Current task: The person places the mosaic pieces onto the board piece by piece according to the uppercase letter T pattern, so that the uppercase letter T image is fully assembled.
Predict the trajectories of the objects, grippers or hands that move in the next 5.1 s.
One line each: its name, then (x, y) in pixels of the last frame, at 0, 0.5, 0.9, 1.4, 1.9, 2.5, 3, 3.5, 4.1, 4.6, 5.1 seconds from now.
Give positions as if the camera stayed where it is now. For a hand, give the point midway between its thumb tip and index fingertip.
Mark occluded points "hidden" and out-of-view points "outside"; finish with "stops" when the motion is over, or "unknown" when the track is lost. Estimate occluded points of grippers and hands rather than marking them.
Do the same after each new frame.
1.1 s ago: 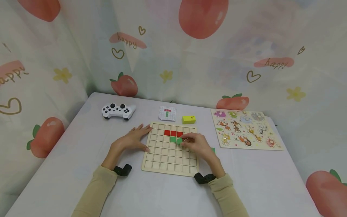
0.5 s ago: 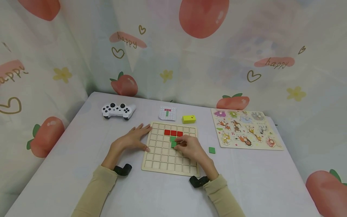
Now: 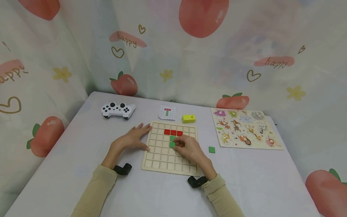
green square mosaic tile: (212, 149) (212, 149) (212, 149) (212, 149) (212, 149) (212, 149) (212, 150) (211, 149) (210, 147) (209, 146) (204, 142)
right hand: (180, 145) (180, 145) (182, 143) (191, 139) (200, 138) (212, 139) (216, 144) (215, 149) (215, 147) (213, 142) (209, 140)

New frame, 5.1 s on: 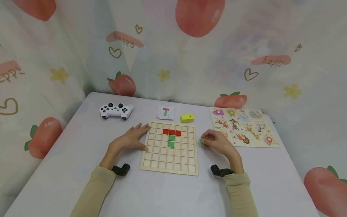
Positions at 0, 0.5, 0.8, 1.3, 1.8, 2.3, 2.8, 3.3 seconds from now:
green square mosaic tile: (202, 141) (198, 139) (193, 140) (184, 143) (178, 145) (173, 149) (171, 150) (170, 150)
right hand: (208, 140) (203, 138) (200, 139) (191, 142) (184, 145) (180, 148) (178, 151) (177, 151)

